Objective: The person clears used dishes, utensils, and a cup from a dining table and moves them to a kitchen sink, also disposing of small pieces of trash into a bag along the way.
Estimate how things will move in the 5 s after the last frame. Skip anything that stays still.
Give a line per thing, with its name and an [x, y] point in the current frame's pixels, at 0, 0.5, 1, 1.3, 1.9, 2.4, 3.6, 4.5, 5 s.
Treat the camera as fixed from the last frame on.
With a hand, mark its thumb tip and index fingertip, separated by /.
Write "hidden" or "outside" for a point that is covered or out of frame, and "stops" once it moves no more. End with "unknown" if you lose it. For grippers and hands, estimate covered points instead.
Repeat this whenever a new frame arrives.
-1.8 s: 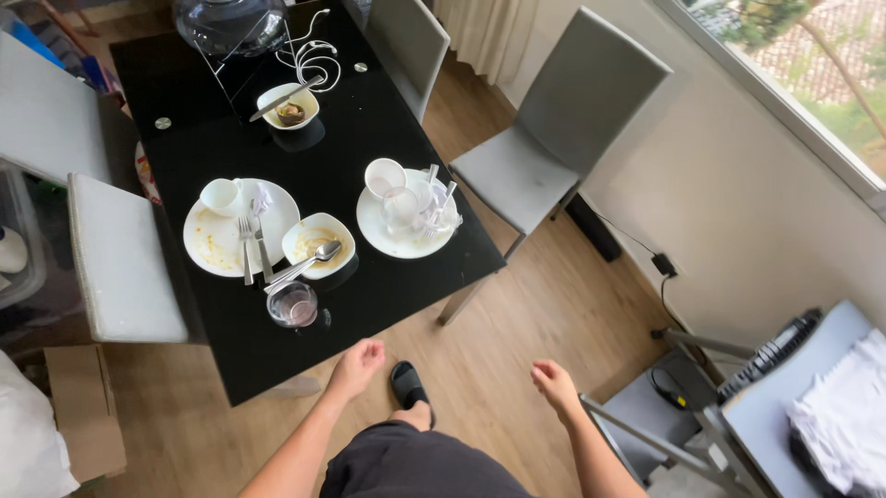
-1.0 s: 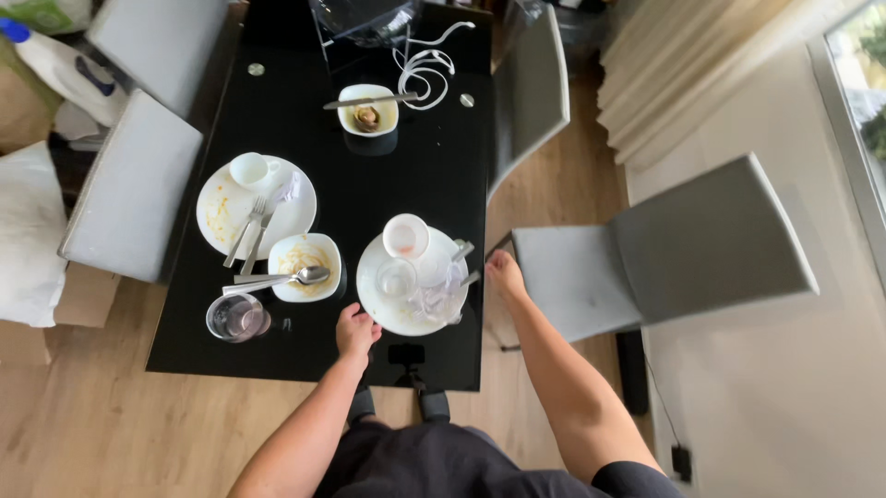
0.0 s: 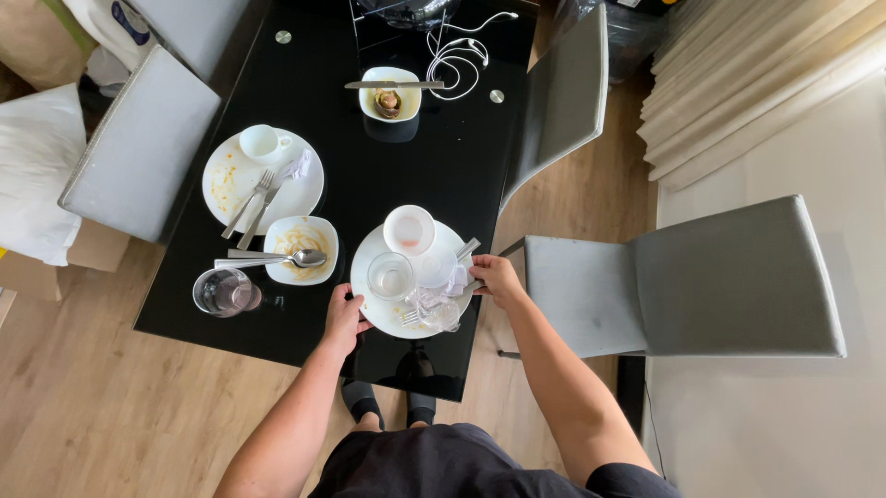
white plate with glass, fork and spoon: [413, 279] [366, 285] [183, 355] outside outside outside outside outside outside
white disposable cup: [408, 232] [348, 228] [126, 298] outside outside outside outside outside outside
translucent plastic lid: [436, 261] [391, 259] [212, 310] [15, 402] outside outside outside outside outside
crumpled clear plastic wrapper: [436, 308] [399, 313] [248, 371] [69, 456] outside outside outside outside outside
crumpled white paper napkin: [455, 281] [419, 276] [252, 318] [61, 401] outside outside outside outside outside
left hand: [359, 295]/[352, 286] [306, 313]/[297, 295] [119, 420]/[102, 398] outside outside outside outside outside outside
right hand: [468, 270]/[467, 261] [432, 259]/[431, 251] [260, 298]/[257, 285] [73, 369]/[72, 354] outside outside outside outside outside

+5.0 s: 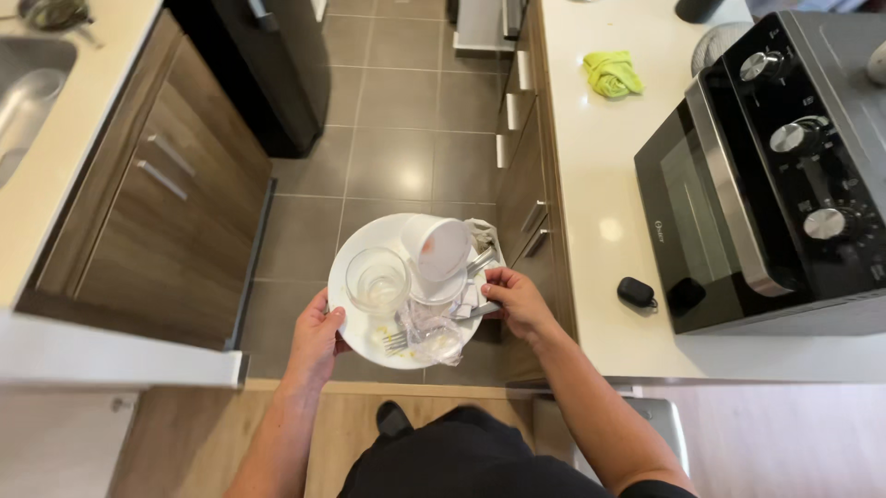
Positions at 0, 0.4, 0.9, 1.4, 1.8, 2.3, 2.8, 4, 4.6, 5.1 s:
white plate with glass, fork and spoon: [407, 290] [415, 168] [463, 55] [513, 13] [537, 21] [543, 36] [553, 20] [603, 49] stops
white disposable cup: [439, 249] [451, 131] [501, 26] outside [570, 7] [578, 22] [588, 1] [623, 49] [630, 47] [630, 79]
translucent plastic lid: [439, 282] [439, 152] [483, 40] [525, 7] [550, 15] [559, 23] [569, 1] [619, 12] stops
crumpled clear plastic wrapper: [433, 336] [422, 204] [459, 82] [496, 33] [522, 38] [529, 48] [542, 31] [580, 25] [580, 25] [577, 52]
crumpled white paper napkin: [465, 303] [462, 198] [496, 94] [527, 56] [548, 62] [553, 72] [562, 55] [584, 71] stops
lime green cloth: [612, 73] [612, 73] [612, 73] [612, 73] [612, 73] [612, 73] [616, 109] [634, 127] stops
left hand: [336, 311]/[334, 287] [357, 174]/[362, 158] [418, 56]/[426, 47] [481, 6]/[492, 4] [508, 15]/[517, 13] [516, 26]/[524, 24] [521, 8]/[529, 6] [601, 27]/[609, 28] [587, 2]/outside [587, 50]/[590, 52]
right hand: [481, 289]/[482, 278] [480, 196]/[485, 190] [512, 101]/[519, 98] [541, 58]/[550, 60] [561, 60]/[569, 62] [578, 67]/[578, 71] [598, 113]/[604, 100] [619, 65]/[649, 58] [634, 46]/[674, 48] [638, 83]/[648, 102]

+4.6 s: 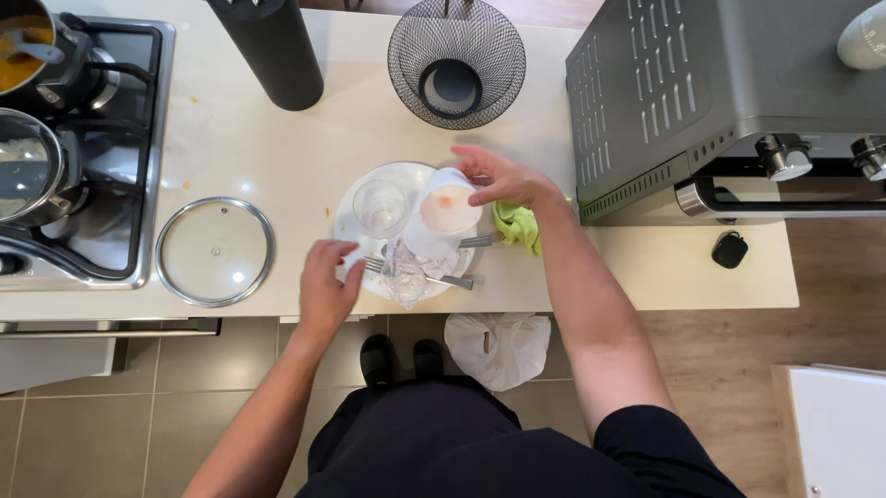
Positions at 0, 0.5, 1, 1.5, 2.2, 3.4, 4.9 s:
white disposable cup: [448, 206] [489, 210] [499, 208] [418, 160] [392, 168] [500, 184] [467, 208]
crumpled clear plastic wrapper: [404, 277] [418, 272] [428, 267] [411, 275] [404, 275] hidden [406, 270]
crumpled white paper napkin: [439, 263] [439, 263] [439, 263] [439, 263] [439, 263] [450, 246] [467, 217]
left hand: [358, 260]/[354, 244] [421, 258]/[425, 255] [424, 249]/[430, 244] [402, 258]/[399, 247] [396, 265]/[394, 255] [447, 262]/[440, 241] [393, 296]/[411, 259]
right hand: [466, 206]/[451, 145] [520, 208]/[520, 191] [530, 209]/[532, 193] [420, 198]/[459, 127] [405, 198]/[443, 119] [527, 192]/[545, 175] [495, 212]/[509, 191]

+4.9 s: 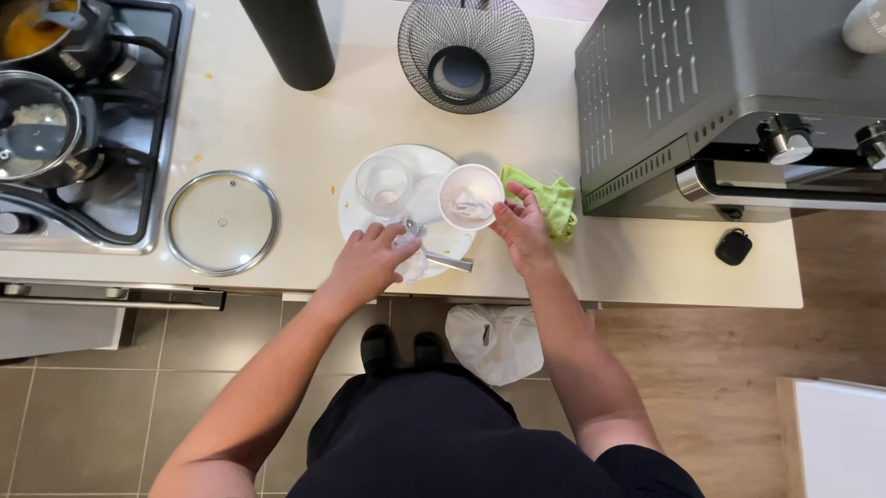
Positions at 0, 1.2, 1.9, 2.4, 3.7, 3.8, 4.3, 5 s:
white disposable cup: [471, 196] [455, 214] [513, 213] [512, 217] [523, 271] [532, 290] [539, 353] [521, 323]
translucent plastic lid: [429, 201] hidden [431, 198] [431, 197] [514, 259] [521, 275] [523, 337] [516, 313]
crumpled clear plastic wrapper: [408, 255] [451, 220] [511, 215] [510, 220] hidden hidden hidden hidden
left hand: [394, 279]/[414, 244] [442, 205]/[451, 203] [456, 231]/[457, 208] [440, 213]/[442, 209] [516, 263]/[512, 249] [524, 281]/[519, 267] [533, 344]/[532, 331] [514, 317]/[511, 316]
right hand: [497, 201]/[513, 183] [477, 219]/[489, 199] [543, 219]/[554, 209] [541, 222]/[552, 210] [556, 287]/[560, 272] [561, 306]/[566, 293] [598, 386]/[601, 376] [501, 336]/[517, 321]

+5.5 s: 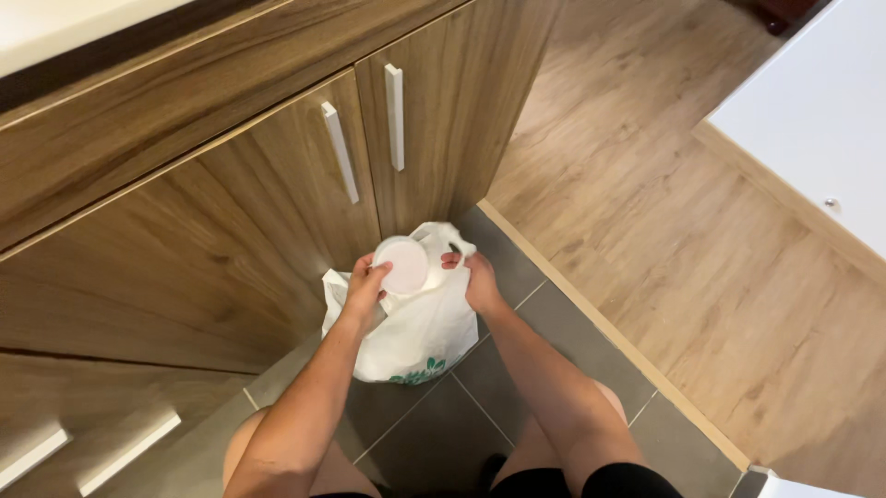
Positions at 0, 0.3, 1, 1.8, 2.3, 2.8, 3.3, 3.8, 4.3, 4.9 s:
white plastic trash bag: [407, 321] [415, 316] [406, 318] [387, 328] [387, 328] [387, 328] hidden hidden hidden hidden
left hand: [389, 262]/[379, 256] [389, 317]/[387, 284] [421, 263]/[417, 240] outside [507, 408]/[491, 414] unknown
right hand: [464, 262]/[451, 256] [473, 273]/[473, 258] [470, 216]/[489, 196] outside outside [880, 469]/[872, 486] outside [863, 70]/[862, 73] outside outside

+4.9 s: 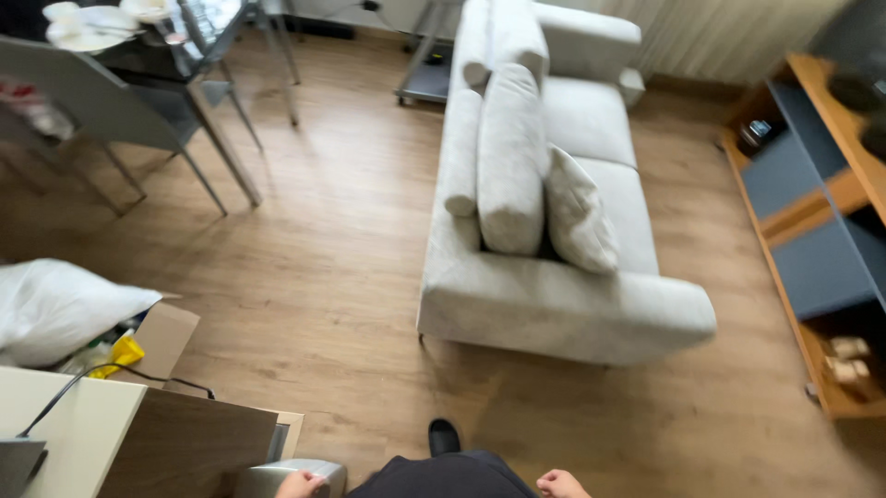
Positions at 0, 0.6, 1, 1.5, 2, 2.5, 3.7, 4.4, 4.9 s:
stained white plate with mug, fork and knife: [91, 28] [91, 28] [91, 28] [91, 28] [91, 28] [91, 28] [93, 25] outside outside
left hand: [331, 477]/[324, 489] [323, 383]/[324, 393] [249, 252]/[249, 257] [236, 174]/[237, 178] [191, 79]/[197, 82] [127, 13]/[122, 20] [89, 36]/[88, 48] outside/[54, 4] outside
right hand: [535, 485]/[539, 487] [403, 274]/[402, 277] [391, 180]/[391, 184] [384, 138]/[386, 141] [284, 11]/[286, 18] outside outside outside outside

